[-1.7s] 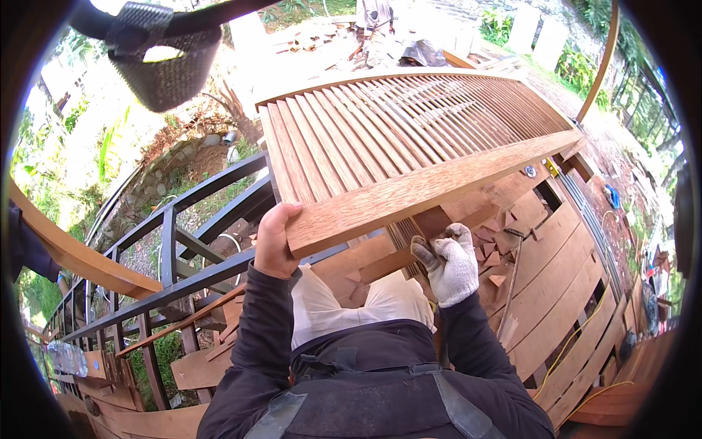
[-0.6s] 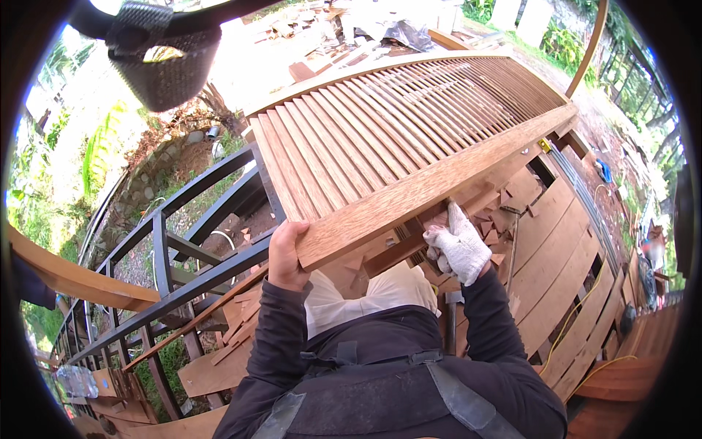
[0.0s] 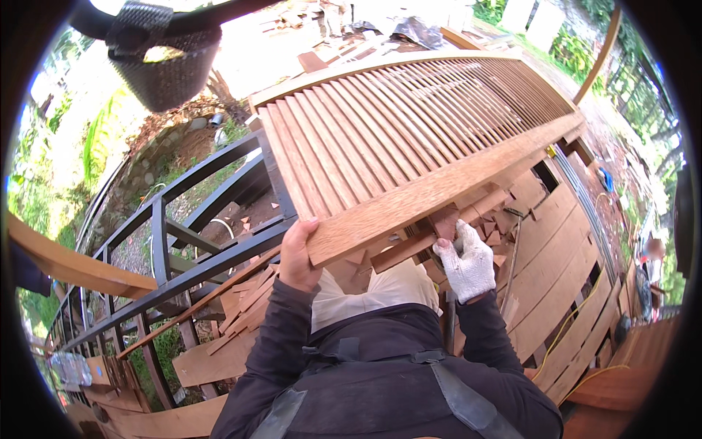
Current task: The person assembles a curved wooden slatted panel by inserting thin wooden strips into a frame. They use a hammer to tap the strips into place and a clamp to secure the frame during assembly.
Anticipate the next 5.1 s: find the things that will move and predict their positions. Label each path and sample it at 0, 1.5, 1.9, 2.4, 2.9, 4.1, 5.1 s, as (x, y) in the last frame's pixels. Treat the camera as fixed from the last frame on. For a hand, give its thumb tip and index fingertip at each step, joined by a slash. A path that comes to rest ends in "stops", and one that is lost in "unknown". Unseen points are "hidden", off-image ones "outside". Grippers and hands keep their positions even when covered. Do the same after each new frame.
slatted wooden panel: (422, 132) (423, 141) (432, 136) (424, 138) (418, 147) (433, 137) (433, 137)
black-handled hatchet: hidden (449, 306) (449, 306) (449, 306) (449, 306) (464, 300) (307, 136)
pair of thin wooden slats: (283, 164) (289, 173) (289, 177) (291, 176) (280, 180) (288, 170) (288, 170)
left hand: (305, 222)/(314, 219) (322, 237)/(332, 229) (323, 238)/(333, 226) (326, 236)/(336, 226) (311, 252)/(318, 235) (329, 270)/(325, 236) (355, 244)/(353, 265)
right hand: (438, 243)/(456, 226) (443, 242)/(459, 227) (442, 243)/(462, 227) (444, 241)/(462, 225) (475, 234)/(478, 226) (460, 319)/(463, 317) (371, 127)/(358, 119)

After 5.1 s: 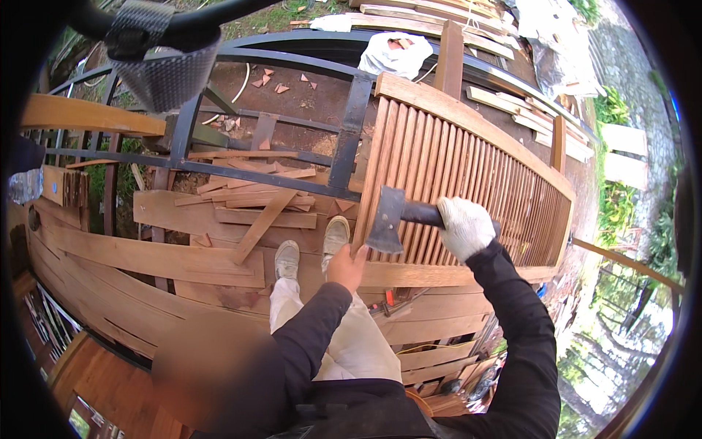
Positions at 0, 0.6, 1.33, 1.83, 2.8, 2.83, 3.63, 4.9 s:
black-handled hatchet: (411, 215) (409, 118) (411, 125) (452, 242) (420, 301) (418, 303) (451, 280) (381, 291)
pair of thin wooden slats: (373, 170) (373, 170) (373, 170) (369, 169) (356, 162) (357, 162) (355, 187) (412, 233)
left hand: (367, 249)/(353, 253) (370, 251)/(354, 261) (366, 252)/(351, 263) (351, 253)/(349, 253) (337, 233)/(333, 241) (336, 233)/(331, 241) (304, 270)/(306, 263) (354, 300)/(350, 300)
right hand: (445, 222)/(445, 212) (448, 134)/(444, 122) (447, 139)/(443, 128) (448, 269)/(455, 260) (397, 307)/(404, 310) (396, 308)/(402, 311) (421, 292)/(431, 294) (385, 291)/(386, 293)

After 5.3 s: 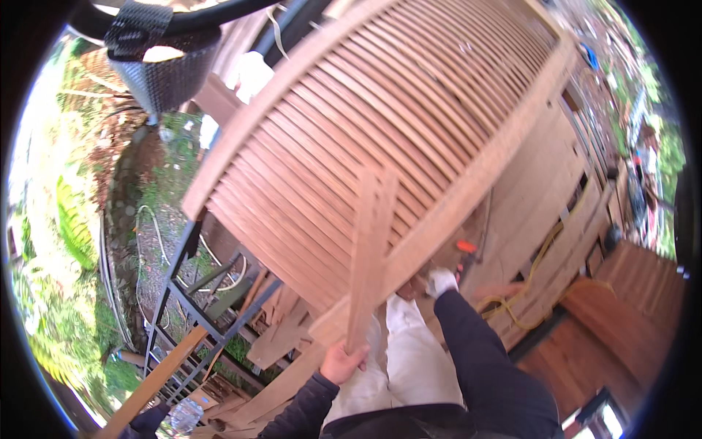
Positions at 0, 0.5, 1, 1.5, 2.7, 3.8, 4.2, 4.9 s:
pair of thin wooden slats: (370, 258) (434, 255) (472, 179) (466, 168) (469, 166) (467, 171) (467, 171) (403, 320)
bunch of thin wooden slats: (274, 250) (274, 250) (274, 250) (267, 246) (234, 261) (332, 291) (333, 292) (392, 334)
left hand: (366, 346)/(366, 349) (409, 331)/(399, 322) (314, 289)/(313, 284) (330, 274)/(331, 263) (292, 298)/(296, 304) (345, 348)/(341, 340) (349, 349)/(344, 341) (375, 371)/(366, 360)
right hand: (429, 284)/(432, 282) (417, 252)/(431, 227) (458, 186)/(477, 183) (451, 181)/(478, 177) (459, 175)/(482, 172) (454, 179)/(476, 178) (454, 181)/(476, 179) (404, 307)/(409, 290)

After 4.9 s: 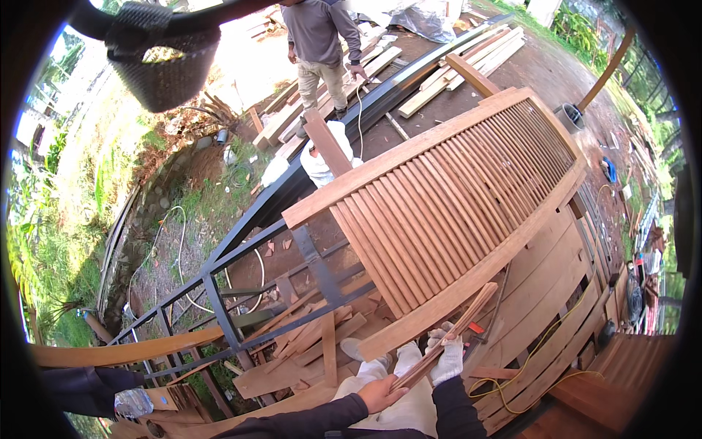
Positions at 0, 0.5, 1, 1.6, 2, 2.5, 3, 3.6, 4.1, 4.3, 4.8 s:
pair of thin wooden slats: (448, 338) (446, 361) (399, 380) (322, 376) (317, 389) (349, 398) (330, 386) (325, 379) (328, 364) stops
bunch of thin wooden slats: (444, 340) (445, 361) (399, 381) (322, 376) (317, 389) (350, 398) (331, 386) (325, 379) (328, 364) stops
left hand: (407, 391)/(396, 385) (405, 420)/(404, 406) (390, 413)/(382, 409) (339, 394)/(331, 398) (336, 392)/(340, 395) (376, 422)/(367, 425) (357, 408)/(349, 409) (347, 384)/(352, 390) (346, 360)/(350, 359) (359, 313)/(364, 310) (401, 295)/(401, 292)
right hand: (446, 333)/(448, 326) (432, 363)/(438, 358) (398, 378)/(398, 376) (421, 378)/(420, 373) (417, 374)/(417, 370) (414, 375)/(416, 371) (410, 373)/(413, 369) (412, 375)/(415, 370) (434, 358)/(435, 356) (447, 338)/(439, 339) (413, 343)/(411, 342)

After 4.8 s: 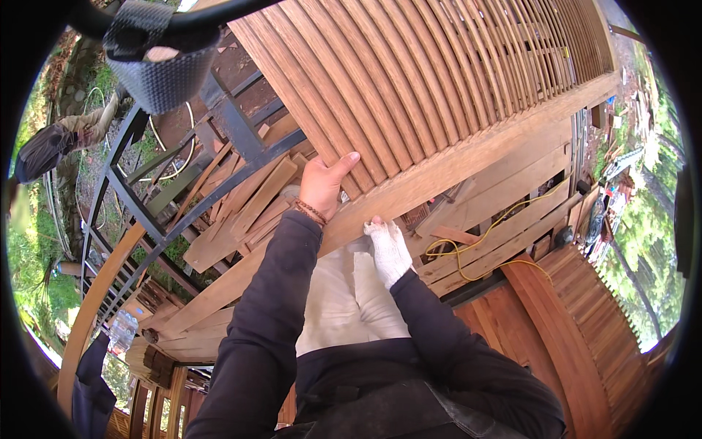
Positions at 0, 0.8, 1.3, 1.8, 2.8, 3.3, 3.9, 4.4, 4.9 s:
slatted wooden panel: (450, 66) (450, 66) (450, 66) (450, 66) (484, 33) (482, 34) (475, 33) (467, 33) (459, 35)
bunch of thin wooden slats: (294, 104) (296, 101) (307, 105) (307, 105) (314, 93) (317, 89) (312, 91) (305, 91) (301, 90)
left hand: (355, 155)/(354, 145) (349, 155)/(348, 151) (177, 32)/(166, 32) (175, 31)/(159, 34) (333, 179)/(331, 168) (338, 182)/(332, 166) (340, 177)/(334, 164) (343, 177)/(338, 161) (337, 172)/(336, 159)
right hand: (372, 224)/(367, 218) (362, 219)/(362, 219) (361, 218)/(353, 227) (355, 219)/(348, 231) (540, 117)/(536, 114) (539, 118)/(536, 119) (542, 117)/(535, 112) (542, 119)/(529, 107) (541, 122)/(525, 110)

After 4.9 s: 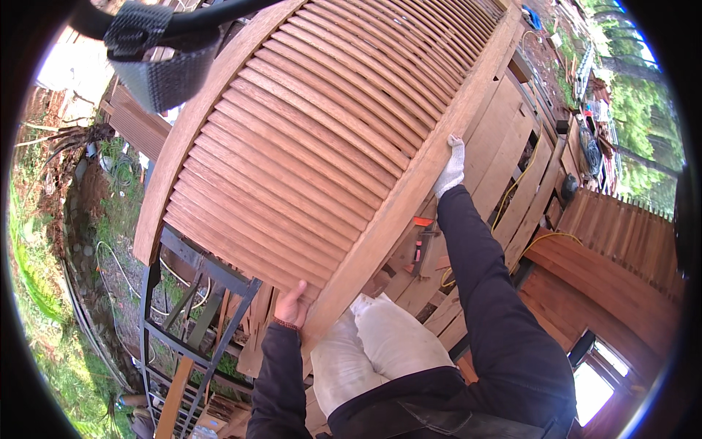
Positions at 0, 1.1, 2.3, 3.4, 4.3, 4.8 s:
bunch of thin wooden slats: (236, 252) (231, 249) (190, 300) (346, 225) (396, 157) (397, 149)
bunch of thin wooden slats: hidden (257, 219) (257, 219) (257, 219) (256, 228) (245, 231)
left hand: (302, 282)/(301, 268) (312, 269)/(311, 267) (219, 342)/(221, 351) (356, 302)/(344, 285) (319, 243)/(307, 242) (303, 257)/(296, 249)
right hand: (452, 136)/(437, 131) (350, 222)/(364, 193) (343, 216)/(366, 186) (326, 272)/(348, 225) (389, 204)/(408, 184) (389, 199)/(408, 181)

